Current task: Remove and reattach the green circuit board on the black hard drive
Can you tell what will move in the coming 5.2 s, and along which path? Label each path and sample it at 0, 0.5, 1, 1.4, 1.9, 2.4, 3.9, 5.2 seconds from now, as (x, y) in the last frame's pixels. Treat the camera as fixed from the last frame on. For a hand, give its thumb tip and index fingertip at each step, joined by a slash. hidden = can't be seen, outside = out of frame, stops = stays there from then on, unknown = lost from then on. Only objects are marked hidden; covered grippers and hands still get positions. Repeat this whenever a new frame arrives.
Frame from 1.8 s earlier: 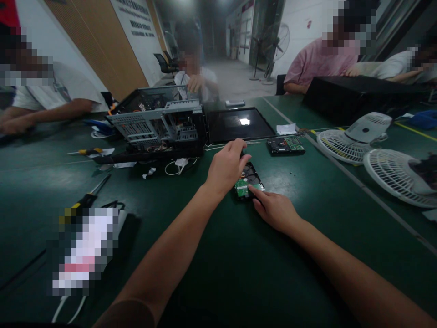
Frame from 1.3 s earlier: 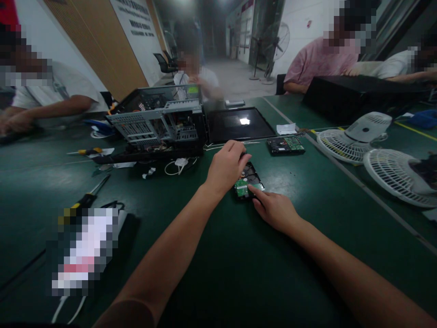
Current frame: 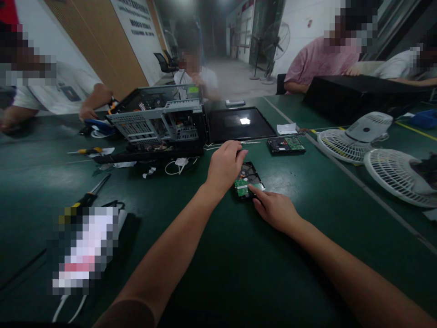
black hard drive with green circuit board: (249, 180) (249, 181) (250, 181) (250, 181) (249, 181) (248, 180) (249, 180) (255, 190)
green and black screwdriver: hidden hidden (243, 156) hidden hidden hidden (243, 152) (263, 170)
left hand: (245, 150)/(244, 150) (245, 150)/(245, 151) (251, 154)/(247, 151) (248, 152)/(252, 148) (244, 151)/(250, 149) (243, 150)/(246, 149) (248, 153)/(249, 151) (270, 172)/(270, 165)
right hand: (255, 200)/(249, 185) (256, 200)/(250, 185) (256, 200)/(250, 185) (256, 199)/(250, 185) (256, 200)/(250, 185) (256, 199)/(250, 185) (256, 199)/(250, 185) (268, 186)/(269, 168)

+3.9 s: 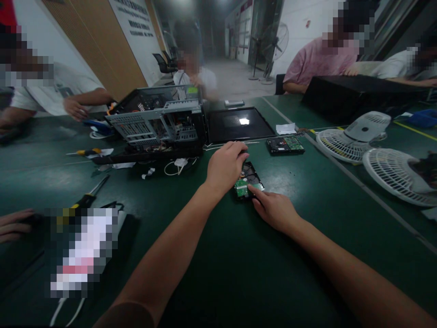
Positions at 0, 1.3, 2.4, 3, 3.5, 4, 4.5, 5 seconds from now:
black hard drive with green circuit board: (249, 180) (254, 191) (242, 185) (247, 188) (256, 198) (257, 201) (248, 198) (248, 198)
green and black screwdriver: (242, 153) (262, 171) (268, 194) (306, 175) (302, 176) (293, 179) (287, 191) (263, 170)
left hand: (247, 154)/(249, 151) (269, 173)/(269, 165) (250, 205)/(232, 177) (243, 210)/(239, 183) (250, 224)/(244, 183) (239, 219)/(245, 185) (222, 194)/(231, 177) (234, 192)/(239, 180)
right hand: (255, 200)/(249, 186) (267, 187)/(269, 169) (259, 193)/(258, 194) (300, 174)/(303, 175) (297, 175)/(300, 175) (278, 179)/(280, 180) (274, 196)/(276, 198) (251, 175)/(254, 176)

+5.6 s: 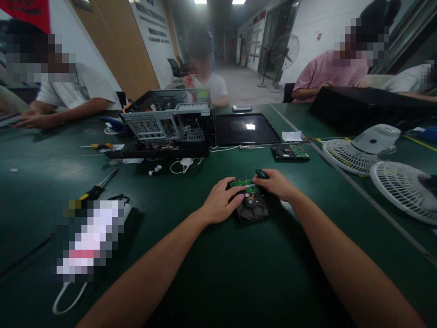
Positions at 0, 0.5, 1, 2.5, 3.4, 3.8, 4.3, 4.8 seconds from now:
green and black screwdriver: (263, 175) (268, 171) hidden (264, 166) (262, 168) (267, 165) (263, 168) (258, 167)

